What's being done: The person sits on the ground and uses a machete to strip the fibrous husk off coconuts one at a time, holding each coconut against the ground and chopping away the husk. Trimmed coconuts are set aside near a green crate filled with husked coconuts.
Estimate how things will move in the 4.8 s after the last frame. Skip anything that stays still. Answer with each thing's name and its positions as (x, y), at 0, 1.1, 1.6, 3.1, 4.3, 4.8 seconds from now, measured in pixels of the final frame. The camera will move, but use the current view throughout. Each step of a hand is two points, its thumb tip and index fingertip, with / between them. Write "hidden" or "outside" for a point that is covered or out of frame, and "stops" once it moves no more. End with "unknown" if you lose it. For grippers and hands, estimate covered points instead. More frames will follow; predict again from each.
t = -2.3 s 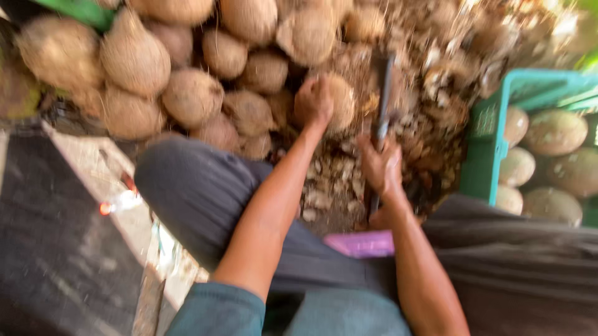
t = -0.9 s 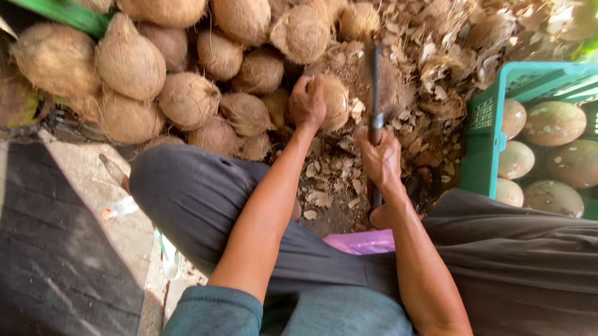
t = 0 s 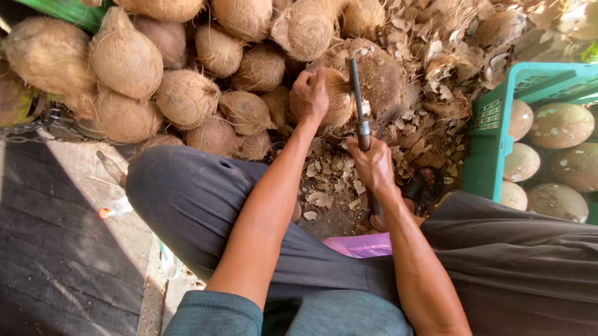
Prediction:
machete: (363, 123) (360, 133) (363, 117) (385, 116) (392, 111) (408, 112)
left hand: (319, 66)/(318, 87) (322, 77)/(319, 90) (333, 87)/(301, 77) (317, 68)/(322, 90) (318, 60)/(324, 83) (315, 66)/(324, 83)
right hand: (353, 142)/(360, 156) (352, 151)/(355, 154) (349, 134)/(355, 140) (358, 126)/(362, 146) (371, 126)/(380, 141) (377, 118)/(379, 135)

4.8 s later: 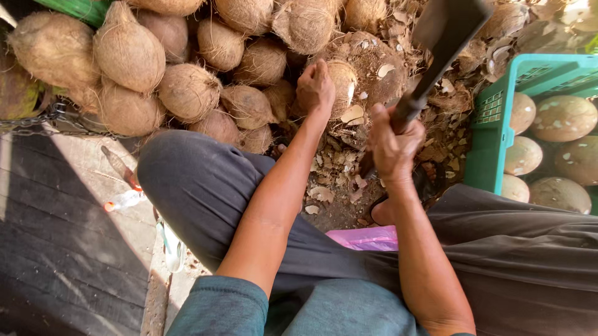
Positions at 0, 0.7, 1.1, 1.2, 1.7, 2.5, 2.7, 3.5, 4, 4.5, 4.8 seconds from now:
machete: (409, 105) (374, 113) (386, 115) (367, 113) (373, 112) (405, 99) (370, 113) (404, 100) (367, 115) stops
left hand: (316, 60)/(325, 77) (319, 64)/(324, 79) (323, 62)/(324, 77) (321, 63)/(323, 73) (331, 65)/(320, 79) (325, 62)/(328, 76) (328, 72)/(329, 69) (334, 68)/(331, 70) (332, 62)/(327, 74) (338, 75)/(329, 64) (319, 60)/(320, 76)
right hand: (378, 111)/(380, 128) (362, 134)/(367, 144) (365, 122)/(372, 135) (353, 133)/(360, 145) (361, 131)/(363, 140) (377, 115)/(379, 130) (358, 129)/(364, 142) (378, 112)/(379, 127) (355, 132)/(361, 142) stops

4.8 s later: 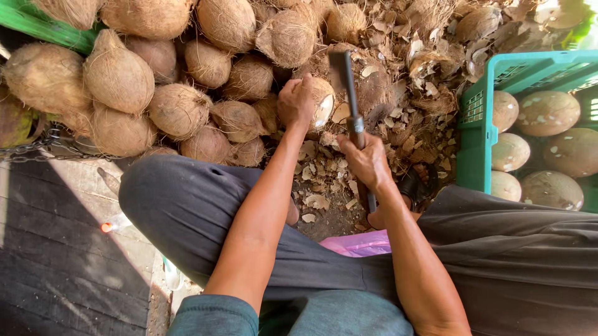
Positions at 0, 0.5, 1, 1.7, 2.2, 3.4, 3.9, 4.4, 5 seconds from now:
machete: (355, 123) (380, 108) (347, 126) (367, 115) (360, 122) (368, 115) (366, 117) (360, 118) (375, 112)
left hand: (305, 73)/(308, 88) (300, 77)/(305, 91) (304, 81)/(308, 93) (312, 76)/(310, 85) (312, 83)/(311, 86) (321, 84)/(309, 76) (312, 74)/(313, 85) (312, 79)/(313, 89) (303, 77)/(308, 95)
right hand: (343, 139)/(353, 152) (352, 124)/(355, 140) (339, 132)/(345, 143) (350, 131)/(354, 136) (343, 129)/(344, 139) (352, 129)/(357, 140) (350, 133)/(357, 145) (346, 130)/(358, 148) (357, 124)/(364, 141)

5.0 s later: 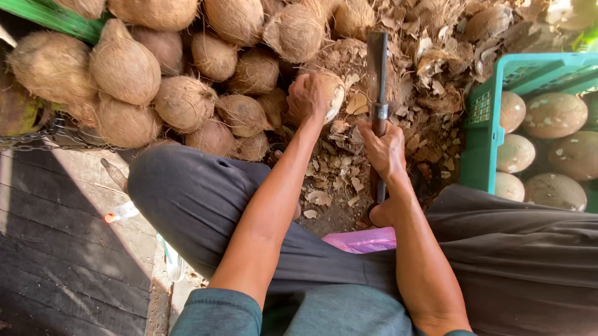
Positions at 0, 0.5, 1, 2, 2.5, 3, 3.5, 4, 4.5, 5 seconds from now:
machete: (380, 110) (393, 109) (351, 126) (379, 110) (382, 107) (360, 120) (374, 111) (371, 111) (367, 119) (373, 114)
left hand: (309, 72)/(313, 91) (311, 75)/(315, 88) (306, 73)/(309, 90) (318, 67)/(319, 76) (315, 70)/(318, 86) (320, 73)/(318, 87) (324, 73)/(318, 87) (334, 83)/(317, 79) (325, 71)/(324, 74) (329, 75)/(329, 66)
right hand: (362, 121)/(369, 139) (366, 118)/(369, 136) (343, 141)/(347, 148) (358, 124)/(364, 140) (357, 120)/(359, 132) (344, 136)/(351, 147) (356, 122)/(364, 140) (355, 125)/(361, 133) (354, 129)/(360, 143) (359, 125)/(366, 141)

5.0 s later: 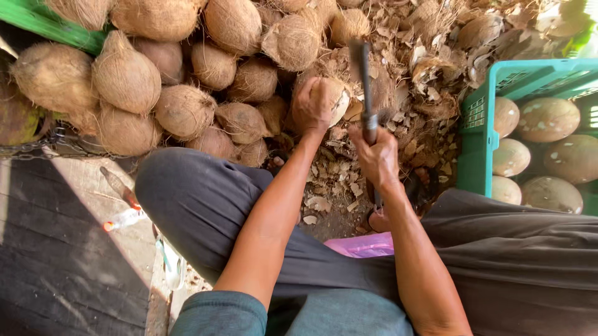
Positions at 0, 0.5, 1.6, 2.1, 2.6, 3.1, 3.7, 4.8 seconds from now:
machete: (370, 120) (364, 128) (367, 123) (374, 119) (366, 129) (362, 126) (363, 122) (361, 129)
left hand: (327, 83)/(326, 73) (328, 82)/(321, 81) (316, 77)/(313, 80) (311, 84)/(313, 93) (319, 91)/(314, 94) (321, 81)/(307, 77) (315, 79)/(320, 94) (321, 84)/(314, 85)
right hand: (356, 131)/(364, 146) (358, 128)/(363, 144) (352, 137)/(356, 148) (356, 131)/(358, 144) (348, 131)/(358, 151) (353, 138)/(361, 144) (351, 135)/(361, 151) (351, 144)/(357, 151)

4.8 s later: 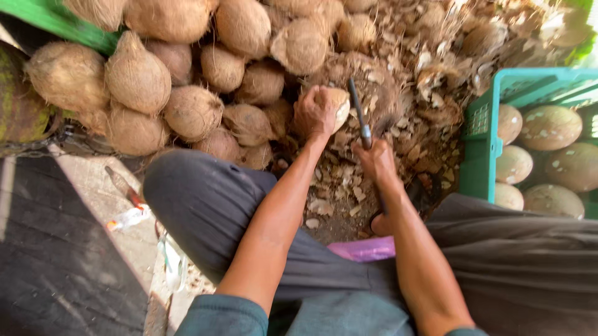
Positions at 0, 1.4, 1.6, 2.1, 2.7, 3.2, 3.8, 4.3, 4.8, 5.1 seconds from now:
machete: (365, 132) (365, 125) (357, 130) (391, 115) (390, 128) (374, 130) (366, 135) (365, 133) (376, 127) (358, 138)
left hand: (326, 86)/(319, 87) (319, 87)/(316, 96) (315, 85)/(315, 98) (327, 80)/(331, 88) (323, 82)/(325, 101) (328, 82)/(326, 100) (325, 79)/(314, 90) (326, 74)/(322, 91) stops
right hand: (355, 146)/(361, 153) (351, 133)/(361, 149) (347, 146)/(355, 154) (375, 130)/(379, 142) (369, 126)/(380, 149) (362, 142)/(366, 153) (353, 151)/(361, 156) (350, 144)/(360, 157) (359, 139)/(363, 149) (347, 156)/(350, 163)

